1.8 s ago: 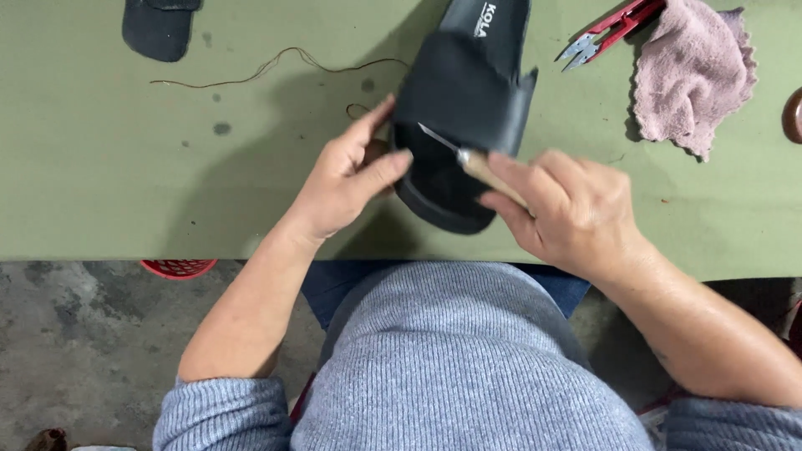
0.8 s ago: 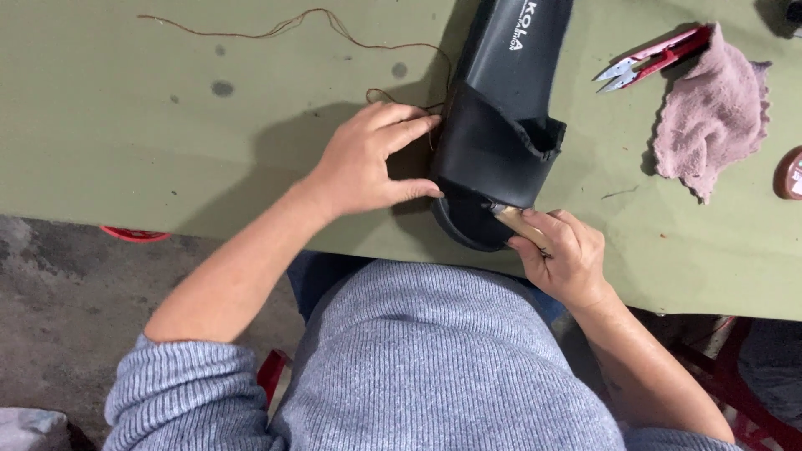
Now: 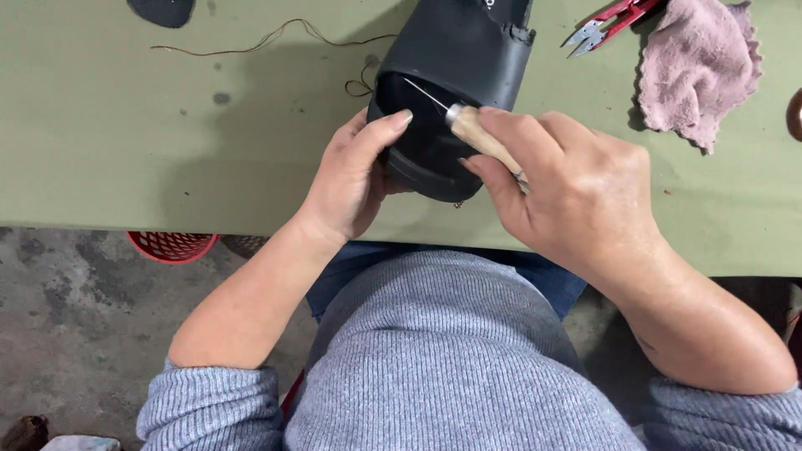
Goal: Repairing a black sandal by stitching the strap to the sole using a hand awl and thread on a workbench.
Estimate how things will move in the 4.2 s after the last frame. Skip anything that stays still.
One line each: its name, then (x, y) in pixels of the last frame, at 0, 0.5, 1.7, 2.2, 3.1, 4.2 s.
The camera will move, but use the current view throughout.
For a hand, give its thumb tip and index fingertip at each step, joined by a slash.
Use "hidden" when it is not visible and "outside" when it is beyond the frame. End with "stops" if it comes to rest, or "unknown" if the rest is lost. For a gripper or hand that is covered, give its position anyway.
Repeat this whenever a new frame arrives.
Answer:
black slide sandal: (454, 65) (449, 67) (466, 87) (465, 87) (462, 72) (473, 83)
wooden-handled awl: (474, 129) (465, 131) (476, 186) (497, 195) (487, 193) (504, 206)
left hand: (406, 116)/(412, 123) (404, 120)/(409, 125) (402, 168)/(412, 87) (418, 171)/(421, 92) (414, 169)/(426, 100) (441, 188)/(426, 98)
right hand: (477, 146)/(485, 117) (468, 148)/(478, 118) (475, 206)/(490, 183) (497, 212)/(505, 187) (491, 205)/(500, 190) (513, 221)/(513, 192)

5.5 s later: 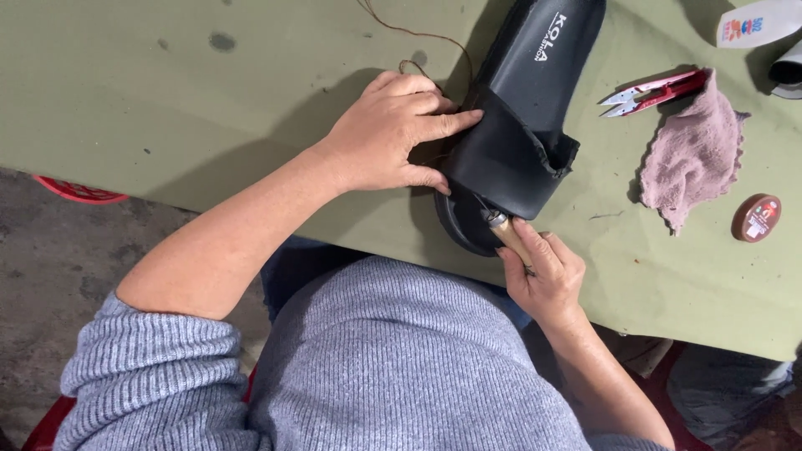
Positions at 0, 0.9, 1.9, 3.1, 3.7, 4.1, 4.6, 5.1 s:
black slide sandal: (520, 119) (530, 100) (529, 96) (531, 91) (543, 79) (541, 101) stops
wooden-handled awl: (505, 233) (496, 221) (508, 215) (498, 200) hidden hidden hidden hidden
left hand: (450, 192)/(478, 113) (447, 185)/(476, 105) (445, 177)/(486, 107) (445, 171)/(483, 100) (450, 169)/(488, 93) (444, 164)/(486, 88) stops
right hand: (507, 245)/(521, 222) (497, 231)/(508, 213) (505, 239)/(524, 220) (494, 222)/(505, 200) (495, 200)/(500, 187) (508, 195)/(508, 184) stops

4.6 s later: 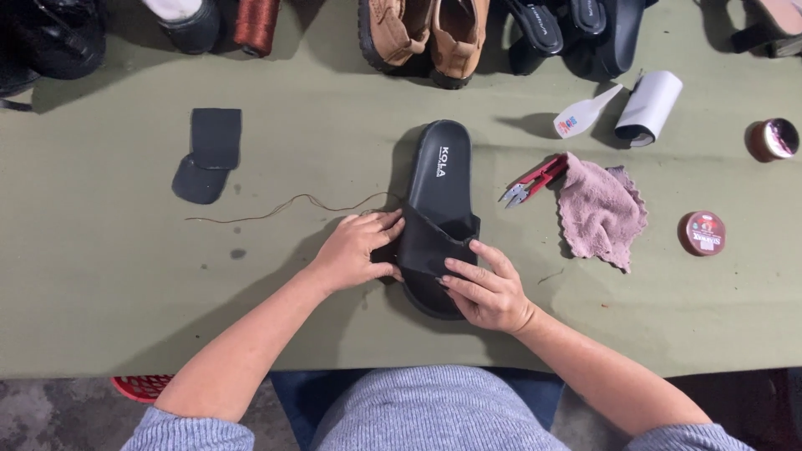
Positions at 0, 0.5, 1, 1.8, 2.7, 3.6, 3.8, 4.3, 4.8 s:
left hand: (402, 278)/(408, 220) (402, 279)/(408, 223) (403, 279)/(409, 222) (404, 280)/(408, 223) (403, 279)/(409, 220) (407, 283)/(412, 221) (405, 281)/(412, 217) (401, 275)/(386, 238) (387, 274)/(382, 263)
right hand: (451, 286)/(443, 279) (452, 287)/(444, 279) (452, 286)/(443, 280) (452, 286)/(445, 280) (448, 288)/(444, 282) (451, 308)/(445, 284) (443, 304)/(441, 281) (458, 298)/(461, 300) (457, 311)/(461, 293)

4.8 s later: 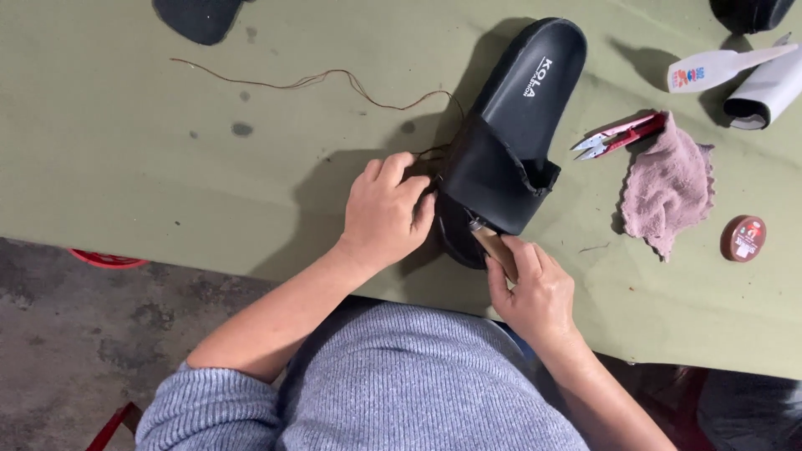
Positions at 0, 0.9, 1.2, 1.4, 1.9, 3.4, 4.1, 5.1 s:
black slide sandal: (509, 143) (513, 138) (515, 135) (515, 130) (513, 119) (515, 133) (514, 142) (505, 141)
brown thread: (348, 76) (348, 76) (348, 76) (348, 76) (348, 76) (378, 101) (354, 117) (313, 96)
left hand: (427, 199)/(423, 183) (450, 210)/(430, 205) (450, 215)/(425, 209) (446, 215)/(431, 190) (437, 217)/(431, 190) (431, 178)/(434, 179) (315, 145)/(314, 127) (502, 97)/(526, 107)
right hand: (492, 258)/(503, 240) (486, 262)/(498, 237) (502, 257)/(507, 229) (501, 251)/(501, 221) (486, 252)/(488, 221) (498, 248)/(515, 212) (507, 265)/(526, 230) (490, 263)/(504, 256)

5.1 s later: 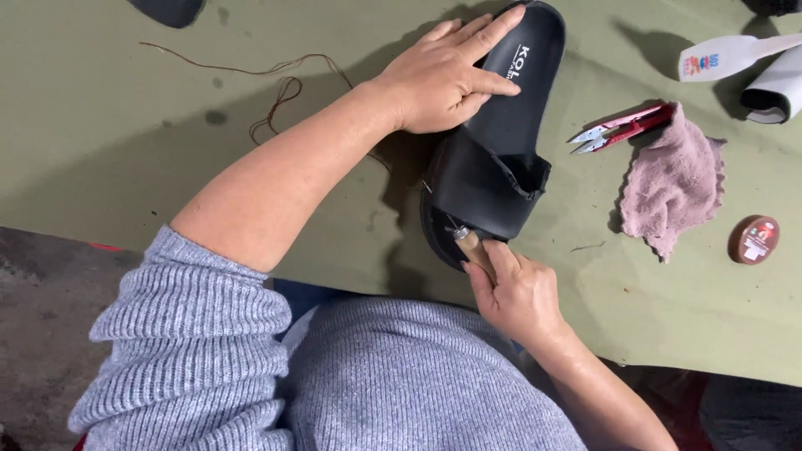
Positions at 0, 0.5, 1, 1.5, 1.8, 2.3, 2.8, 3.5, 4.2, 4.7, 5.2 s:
black slide sandal: (495, 135) (498, 136) (502, 139) (500, 144) (499, 145) (495, 145) (495, 143) (494, 142) (471, 145) (486, 145) (497, 148)
brown thread: (291, 85) (291, 85) (307, 108) (310, 109) (312, 109) (311, 109) (311, 107) (317, 112) (316, 99) (348, 90) (348, 90)
left hand: (491, 89)/(517, 99) (496, 94)/(515, 64) (422, 187)/(427, 171) (435, 196)/(437, 188) (432, 194)/(434, 196) (427, 194)/(434, 187) (427, 201)/(425, 201) (423, 188)/(418, 195) (449, 107)/(429, 113) (473, 107)/(487, 38) (473, 109)/(503, 49)
right hand: (474, 263)/(489, 256) (480, 261)/(493, 252) (486, 273)/(490, 261) (480, 276)/(483, 267) (478, 276)/(480, 267) (475, 275)/(479, 268) (475, 275)/(481, 268) (473, 275)/(478, 268) (464, 275)/(468, 255) stops

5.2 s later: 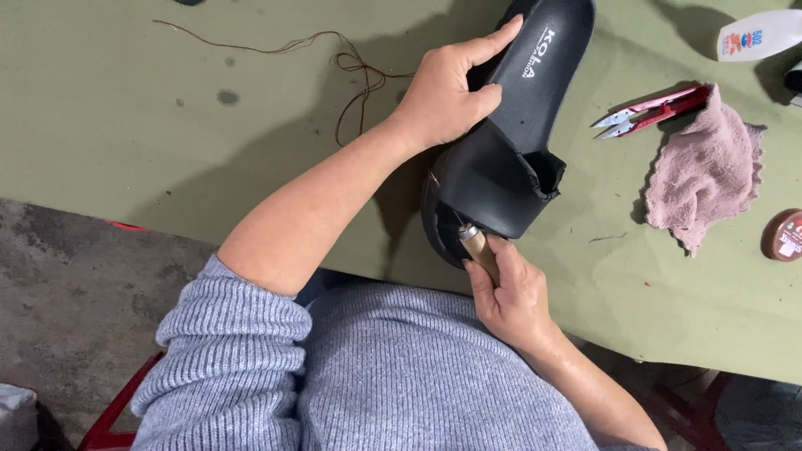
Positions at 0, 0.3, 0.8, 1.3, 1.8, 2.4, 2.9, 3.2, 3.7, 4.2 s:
wooden-handled awl: (477, 246) (479, 248) (484, 257) (487, 260) (491, 257) (477, 251) (470, 244) (475, 241) stops
left hand: (487, 89)/(521, 23) (487, 90)/(522, 28) (487, 95)/(523, 33) (487, 99)/(525, 36) (502, 94)/(518, 33) (431, 227)/(421, 199) (430, 225)/(426, 199) (410, 196)/(415, 180) (414, 183)/(416, 178) (413, 178)/(413, 173)
right hand: (473, 264)/(485, 243) (476, 267)/(486, 248) (481, 274)/(493, 252) (485, 279)/(498, 255) (490, 274)/(499, 253) (473, 266)/(481, 276) (461, 253)/(462, 247) (474, 255)/(473, 245) (470, 255)/(470, 251) (477, 250)/(473, 266)

